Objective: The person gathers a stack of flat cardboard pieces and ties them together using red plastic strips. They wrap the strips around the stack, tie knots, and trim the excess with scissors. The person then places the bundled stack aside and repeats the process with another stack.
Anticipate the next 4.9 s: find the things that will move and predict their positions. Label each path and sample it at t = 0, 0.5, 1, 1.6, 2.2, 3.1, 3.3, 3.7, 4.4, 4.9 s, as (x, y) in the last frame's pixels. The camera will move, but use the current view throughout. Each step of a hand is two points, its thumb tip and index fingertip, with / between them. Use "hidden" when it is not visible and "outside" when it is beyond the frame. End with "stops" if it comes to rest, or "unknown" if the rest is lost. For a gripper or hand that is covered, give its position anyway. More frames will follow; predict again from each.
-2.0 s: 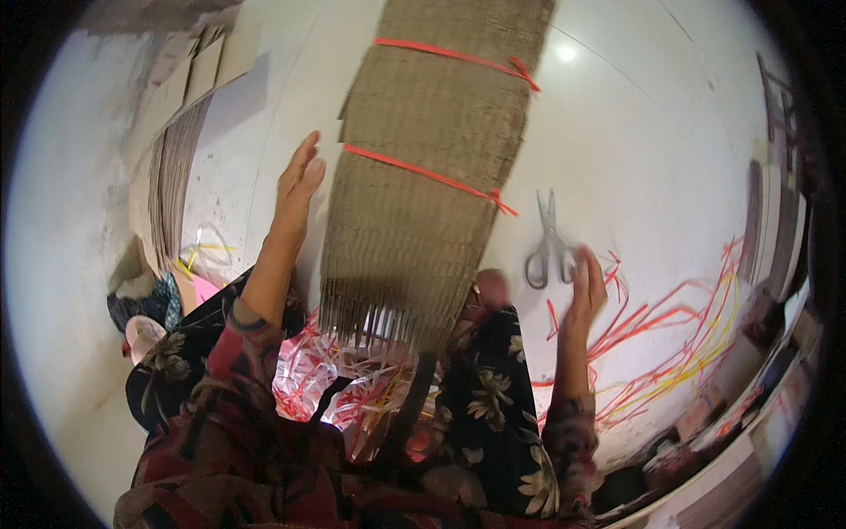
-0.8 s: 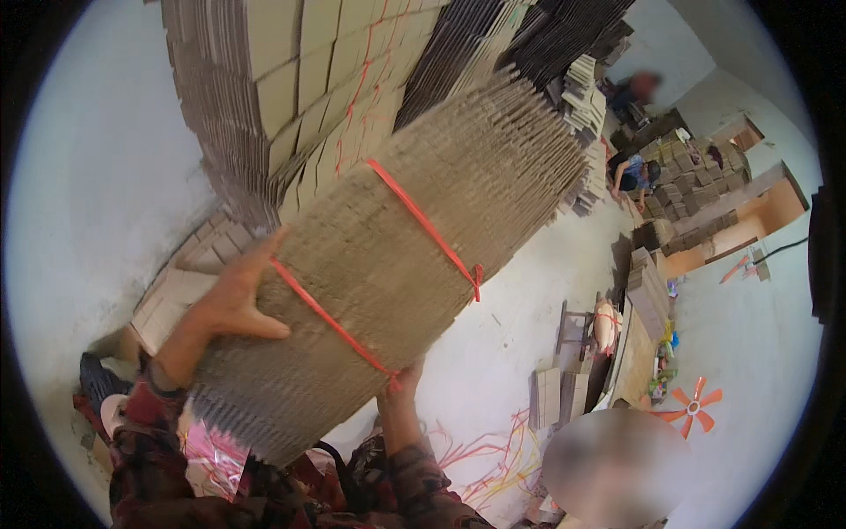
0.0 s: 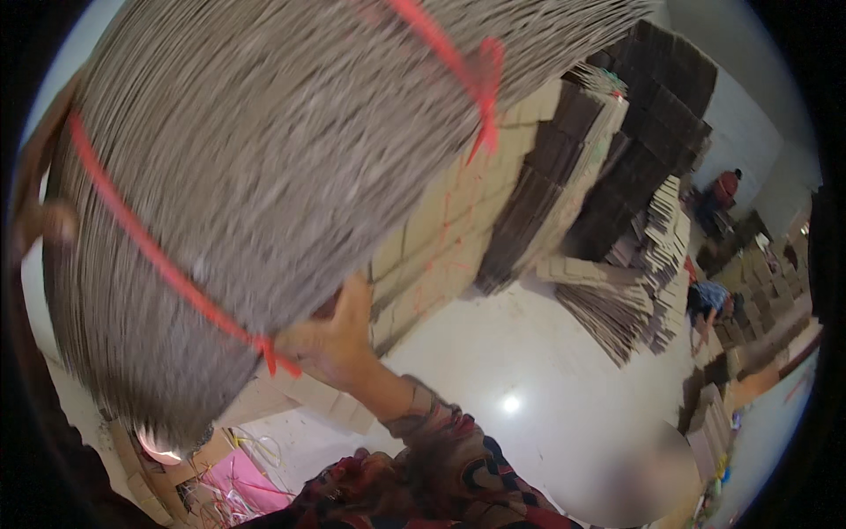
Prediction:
cardboard bundle tied with red strips: (278, 172) (350, 48) (395, 52) (375, 49) (370, 60) (410, 77) (410, 77) (410, 77) (410, 77) hidden
left hand: (81, 202)/(110, 49) outside (244, 120)/(183, 37) (315, 66)/(246, 20) (295, 61)/(230, 36) (151, 344)/(115, 305) (122, 453)/(63, 419) (157, 444)/(119, 421) outside/(340, 522) (301, 523)/(298, 522)
right hand: (260, 334)/(327, 208) (445, 32)/(447, 26) (487, 59)/(489, 64) (486, 51)/(480, 60) (415, 73)/(458, 46) (392, 201)/(399, 167) (360, 385)/(352, 363) (385, 427)/(375, 416) (385, 460)/(384, 449) (330, 416)/(326, 414)

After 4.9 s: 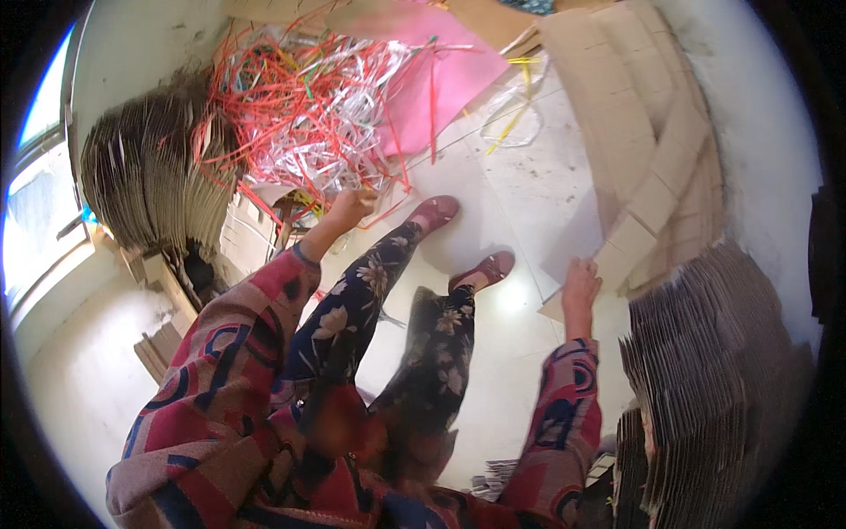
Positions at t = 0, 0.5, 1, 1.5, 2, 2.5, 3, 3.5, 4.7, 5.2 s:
long flat cardboard piece: (645, 212) (658, 201) (702, 192) (657, 157) stops
long red plastic strip: (400, 185) (400, 185) (411, 174) (421, 170) (408, 162) (404, 156) (363, 136) (331, 143) (319, 157) (312, 152)
left hand: (372, 210)/(375, 196) (413, 168)/(411, 139) (415, 158)/(411, 141) (426, 180)/(424, 172) (344, 155)/(382, 117) (338, 164)/(354, 89) (261, 168)/(257, 75) (233, 158)/(228, 81) (238, 188)/(228, 188) (245, 201)/(229, 202)
right hand: (574, 274)/(578, 263) (605, 266)/(604, 267) (651, 261)/(651, 263) (537, 245)/(532, 225) (399, 178)/(418, 147) (390, 128)/(382, 130) (315, 119)/(315, 117) (254, 163)/(261, 128) (244, 178)/(242, 162) (227, 193)/(221, 185)

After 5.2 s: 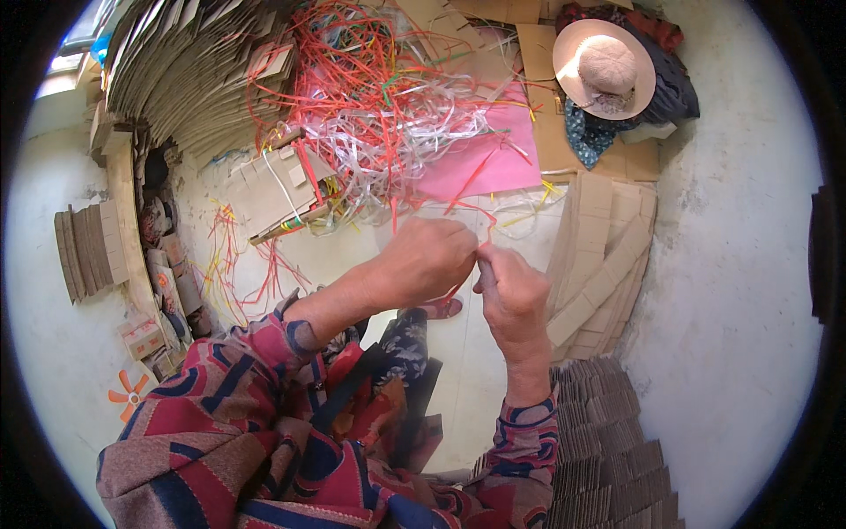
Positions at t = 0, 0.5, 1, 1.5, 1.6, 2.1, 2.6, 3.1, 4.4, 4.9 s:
long red plastic strip: (486, 235) (487, 237) (475, 239) (479, 254) (483, 256) (477, 257) (473, 259) (463, 245) (422, 238) (421, 220)
left hand: (465, 255)/(462, 253) (468, 250)/(470, 245) (459, 253)/(457, 248) (451, 264)/(453, 266) (449, 268)/(453, 270) (457, 255)/(459, 253) (452, 271)/(456, 263) (455, 251)/(451, 245) (398, 180)/(400, 192) (247, 91)/(251, 98)
right hand: (482, 258)/(481, 250) (484, 255)/(483, 249) (476, 274)/(475, 267) (465, 285)/(469, 290) (463, 287)/(467, 293) (469, 274)/(469, 278) (468, 276)/(469, 278) (477, 264)/(474, 260) (426, 269)/(426, 263) (553, 329)/(551, 324)

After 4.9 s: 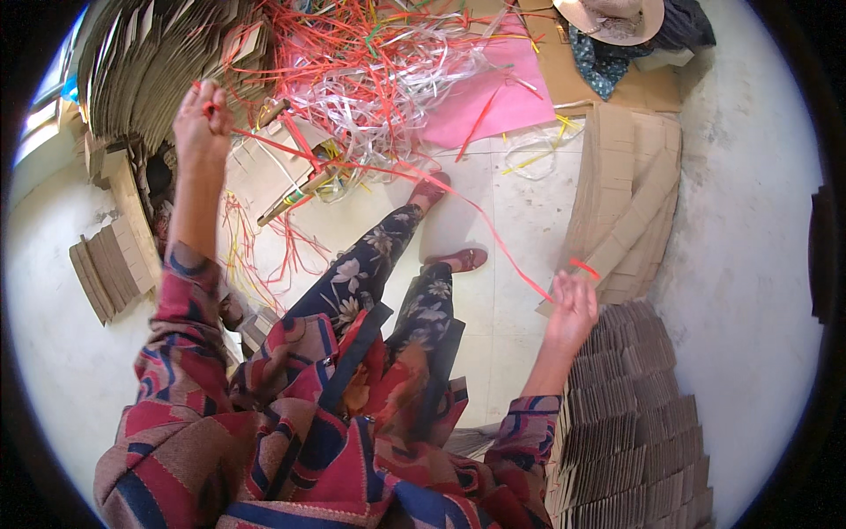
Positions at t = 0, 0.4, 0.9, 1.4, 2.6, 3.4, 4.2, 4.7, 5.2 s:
long red plastic strip: (416, 176) (343, 176) (333, 283) (459, 282) (480, 262) (284, 317) (253, 322) (256, 314) (268, 313)
left hand: (206, 82)/(212, 86) (92, 55)/(96, 47) outside (448, 149)/(447, 150) (475, 131)/(477, 129) (316, 369)/(320, 371) (309, 359)/(324, 362) (274, 357)/(287, 358) (293, 341)/(299, 339)
right hand: (583, 283)/(580, 277) (552, 413)/(560, 407) (522, 455)/(525, 455) (443, 409)/(441, 403) (400, 325)/(400, 320) (308, 376)/(313, 371) (263, 376)/(267, 371) (275, 358)/(277, 354) (271, 355)/(277, 355)

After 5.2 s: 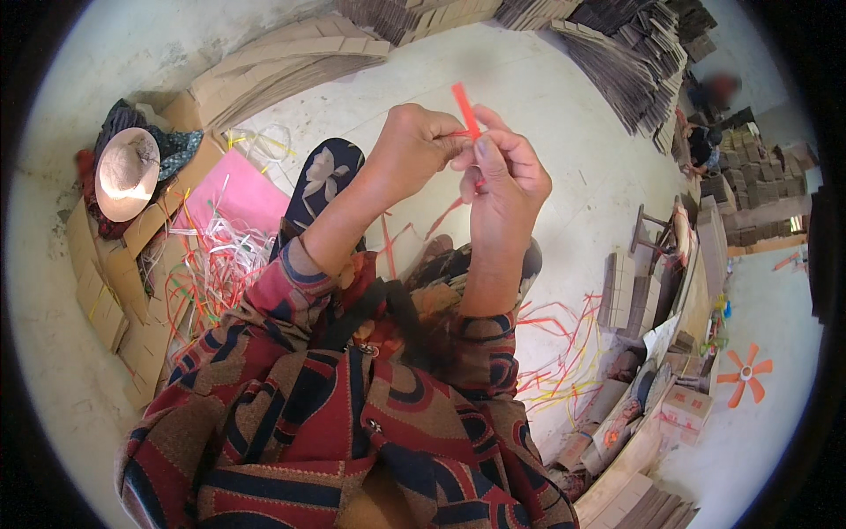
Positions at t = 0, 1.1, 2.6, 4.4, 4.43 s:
long red plastic strip: (456, 204) (467, 138) (471, 155) (473, 134) (473, 134)
left hand: (464, 142)/(463, 142) (455, 131)/(462, 127) (457, 156)/(458, 166) (457, 137)/(461, 106) (455, 135)/(460, 106)
right hand: (493, 139)/(484, 131) (485, 153)/(479, 152) (494, 143)/(488, 147) (503, 145)/(497, 158) (503, 145)/(497, 158)

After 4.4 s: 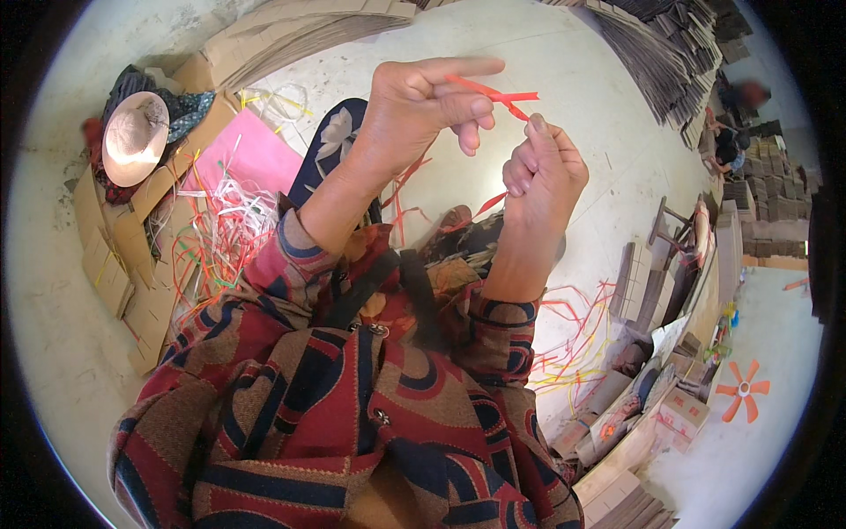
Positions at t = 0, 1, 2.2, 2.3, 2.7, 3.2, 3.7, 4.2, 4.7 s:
long red plastic strip: (508, 103) (455, 111) (499, 120) (496, 115) (468, 104) (465, 105) (459, 112) stops
left hand: (489, 102)/(495, 71) (452, 70)/(442, 79) (476, 109)/(471, 119) (474, 108)/(469, 120) (455, 91)/(455, 102) (455, 93)/(462, 102) (441, 114)/(462, 108) (455, 115)/(459, 108) (450, 109)/(457, 109)
right hand: (540, 119)/(532, 132) (491, 150)/(484, 137) (522, 129)/(515, 138) (524, 125)/(522, 134) (484, 111)/(482, 135) (482, 102)/(469, 131) (480, 103)/(504, 159) stops

